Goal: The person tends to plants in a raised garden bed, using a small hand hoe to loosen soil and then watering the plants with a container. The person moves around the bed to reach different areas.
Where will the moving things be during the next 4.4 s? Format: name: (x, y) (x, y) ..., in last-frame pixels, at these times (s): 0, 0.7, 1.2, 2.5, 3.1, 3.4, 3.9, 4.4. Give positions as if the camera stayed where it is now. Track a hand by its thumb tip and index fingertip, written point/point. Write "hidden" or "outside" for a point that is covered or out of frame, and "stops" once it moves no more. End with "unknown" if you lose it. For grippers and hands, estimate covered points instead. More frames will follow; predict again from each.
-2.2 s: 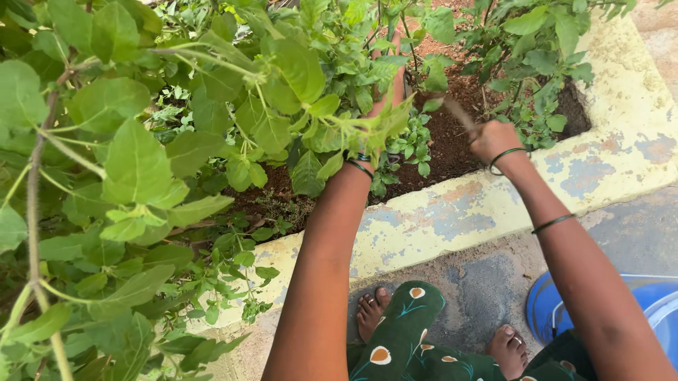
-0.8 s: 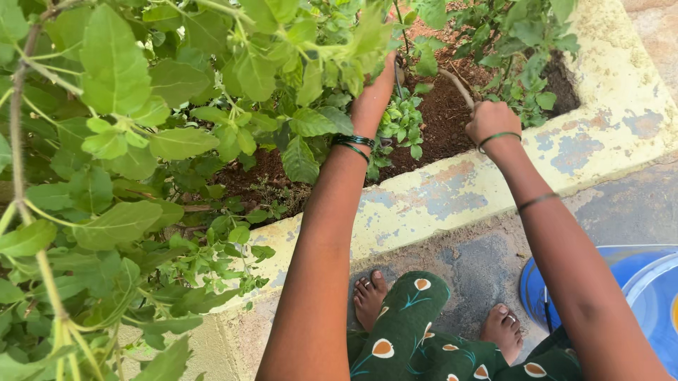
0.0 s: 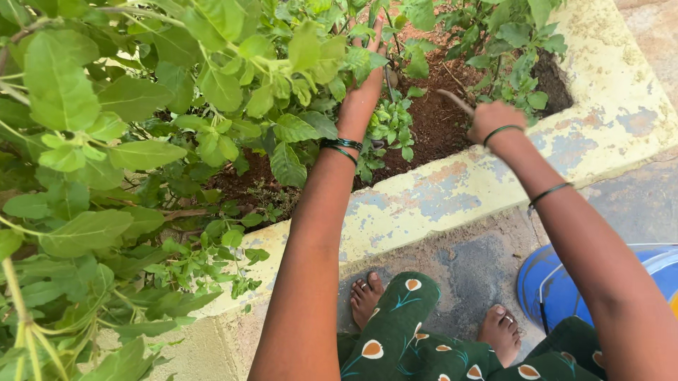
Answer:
thin wooden stick: (460, 104) (465, 89) (521, 87) (466, 99) (451, 103) (433, 106) (463, 104) (473, 88)
left hand: (345, 60)/(379, 37) (352, 71)/(375, 47) (365, 73)/(381, 48) (369, 75)/(376, 48) (379, 57)/(375, 33) (375, 69)/(377, 35) (379, 76)/(379, 41) (394, 60)/(393, 44)
right hand: (476, 131)/(484, 126) (477, 122)/(478, 121) (530, 115)/(540, 107) (455, 132)/(469, 127) (454, 135)/(455, 129) (443, 126)/(443, 123) (457, 121)/(452, 121) (466, 114)/(469, 114)

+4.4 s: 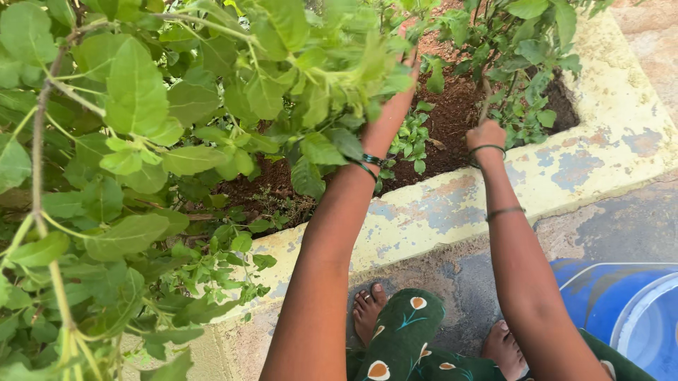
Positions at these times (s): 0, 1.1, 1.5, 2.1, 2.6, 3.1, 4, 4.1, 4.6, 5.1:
thin wooden stick: (485, 104) (453, 126) (459, 133) (466, 157) (428, 169) stops
left hand: (405, 71)/(405, 54) (394, 102)/(397, 53) (404, 103)/(409, 51) (429, 113)/(424, 85) (347, 47)/outside (56, 58)/outside (267, 52)/outside (234, 3)/outside (166, 12)/outside (202, 13)/outside
right hand: (475, 128)/(478, 128) (453, 155)/(458, 145) (459, 156)/(465, 151) (473, 158)/(466, 153) outside/(418, 1) (207, 111)/(199, 77) outside outside outside (253, 86)/(214, 17)

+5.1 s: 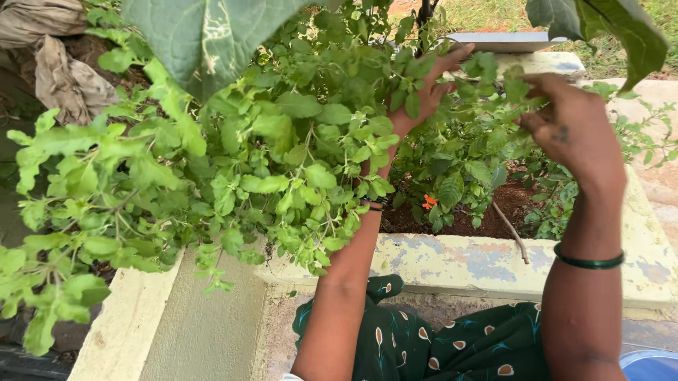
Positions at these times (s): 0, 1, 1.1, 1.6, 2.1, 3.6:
large green leaf: (627, 37) (627, 37) (627, 37) (627, 37) (627, 37) (486, 46)
left hand: (453, 82)/(469, 48) (448, 98)/(427, 39) (452, 98)/(430, 35) (426, 107)/(436, 49) (419, 106)/(444, 82) (430, 76)/(425, 80)
right hand: (523, 113)/(522, 84) (474, 111)/(473, 101) (469, 83)/(471, 78) (451, 93)/(449, 88) (451, 102)/(451, 96) outside

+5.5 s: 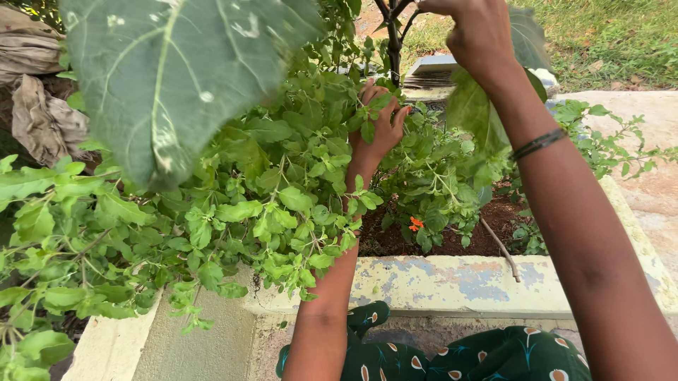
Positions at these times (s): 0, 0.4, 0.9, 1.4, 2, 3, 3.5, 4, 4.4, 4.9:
large green leaf: (477, 109) (534, 68) (550, 224) hidden hidden hidden hidden hidden hidden hidden
dark twig with leaves: (527, 37) (527, 37) (527, 37) (527, 37) (527, 37) (467, 9) (470, 15) (463, 20) (477, 15) (453, 6)
left hand: (406, 105)/(396, 104) (406, 103)/(396, 105) (419, 102)/(415, 98) (413, 103)/(405, 105) (410, 111)/(405, 105) (414, 116)/(411, 109) (409, 113)/(405, 109) (410, 107)/(407, 105) (410, 83)/(407, 69) (402, 50)/(393, 37)
right hand: (463, 17)/outside (613, 34)/(602, 19) (599, 137)/(603, 131) outside (416, 25)/(415, 10) (403, 40)/(419, 37) (410, 41)/(421, 44) (410, 44)/(418, 42) (415, 49)/(416, 42) (411, 42)/(411, 46)

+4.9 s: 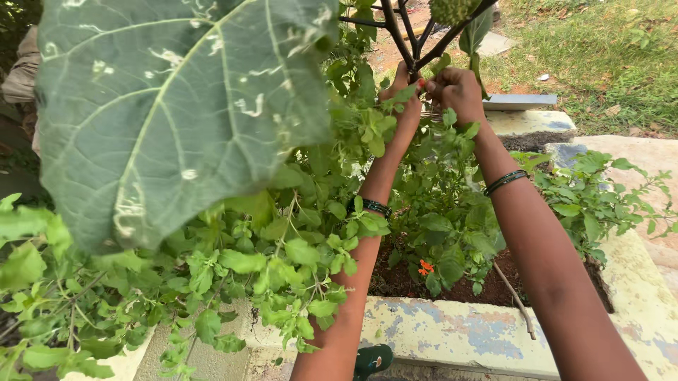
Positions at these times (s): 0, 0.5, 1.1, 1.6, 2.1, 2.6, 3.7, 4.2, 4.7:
dark twig with leaves: (475, 53) (494, 58) (458, 68) (473, 65) (497, 44) (647, 120) (545, 204) (511, 275) hidden
left hand: (418, 91)/(410, 77) (413, 95)/(413, 74) (412, 92)/(412, 71) (398, 82)/(410, 65) (408, 84)/(414, 72) (425, 103)/(406, 80) (537, 172)/(540, 173) (449, 141)/(465, 134) (450, 149)/(450, 134)
right hand: (429, 85)/(429, 88) (436, 99)/(430, 89) (433, 99)/(429, 102) (428, 101)/(428, 97) (456, 59)/(451, 68) outside (546, 223)/(570, 191) (546, 276)/(523, 274) (605, 99)/(624, 89)

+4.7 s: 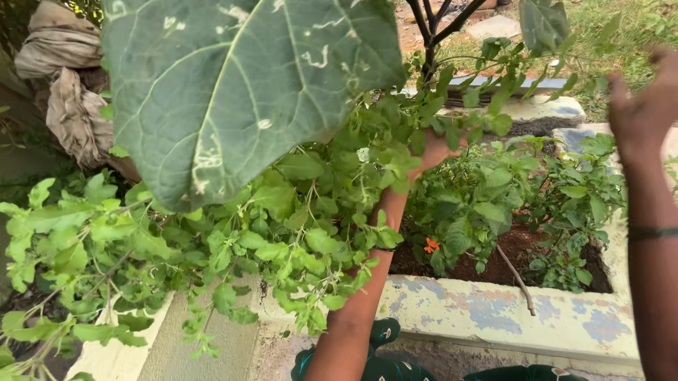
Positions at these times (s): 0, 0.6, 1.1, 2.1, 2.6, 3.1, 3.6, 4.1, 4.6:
round grey-green leaf: (543, 24) (543, 24) (552, 22) (597, 210) (619, 303) hidden hidden hidden hidden
left hand: (462, 131)/(462, 116) (446, 76)/(437, 53) (449, 90)/(431, 59) (457, 99)/(438, 84) (484, 115)/(478, 92) (494, 110)/(488, 89) (532, 138)/(527, 113) (583, 233)/(583, 208) outside
right hand: (624, 80)/(644, 70) (535, 91)/(532, 92) outside outside/(545, 1) (585, 210)/(577, 210) (637, 86)/(676, 67) (524, 213)/(534, 192) (642, 229)/(649, 225) outside

